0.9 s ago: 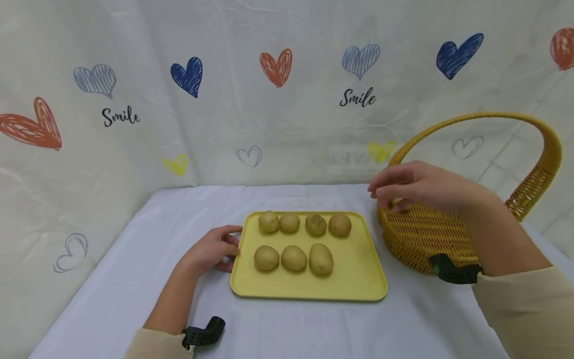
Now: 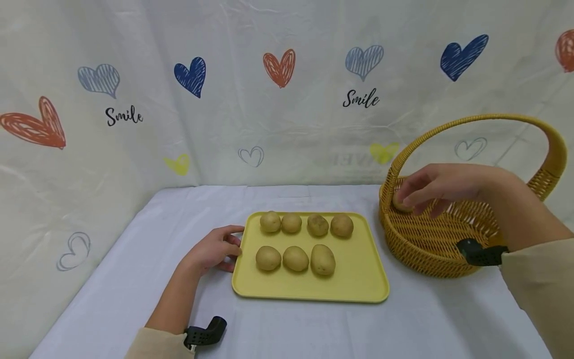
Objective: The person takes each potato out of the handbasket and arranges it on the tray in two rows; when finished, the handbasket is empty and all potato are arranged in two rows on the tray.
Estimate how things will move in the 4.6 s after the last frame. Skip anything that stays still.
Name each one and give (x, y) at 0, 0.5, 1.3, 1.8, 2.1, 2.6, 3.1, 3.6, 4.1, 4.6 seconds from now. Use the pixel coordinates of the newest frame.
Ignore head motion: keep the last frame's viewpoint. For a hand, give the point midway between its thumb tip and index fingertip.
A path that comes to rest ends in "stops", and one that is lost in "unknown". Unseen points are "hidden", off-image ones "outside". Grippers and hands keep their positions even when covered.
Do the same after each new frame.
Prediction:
pale yellow potato: (403, 201) (403, 201) (403, 201) (404, 206) (405, 209) (406, 207) (408, 195) (408, 186) (411, 183) (420, 186)
right hand: (408, 204) (417, 201) (412, 191) unknown

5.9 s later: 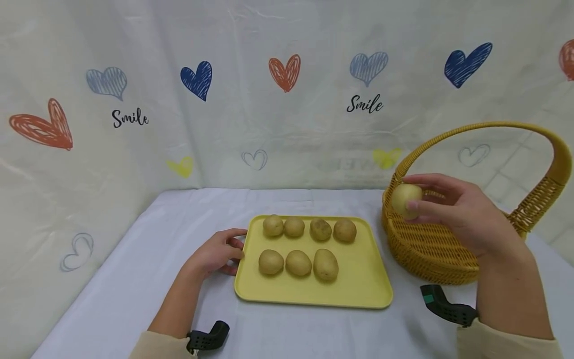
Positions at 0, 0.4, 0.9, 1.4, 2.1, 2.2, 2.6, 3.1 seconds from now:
pale yellow potato: (407, 201) (398, 209) (387, 223) (373, 235) (357, 254) (357, 255) (356, 262) (355, 266)
right hand: (414, 194) (403, 204) (392, 219) (374, 233) (356, 255) (356, 257) (354, 263) (354, 268)

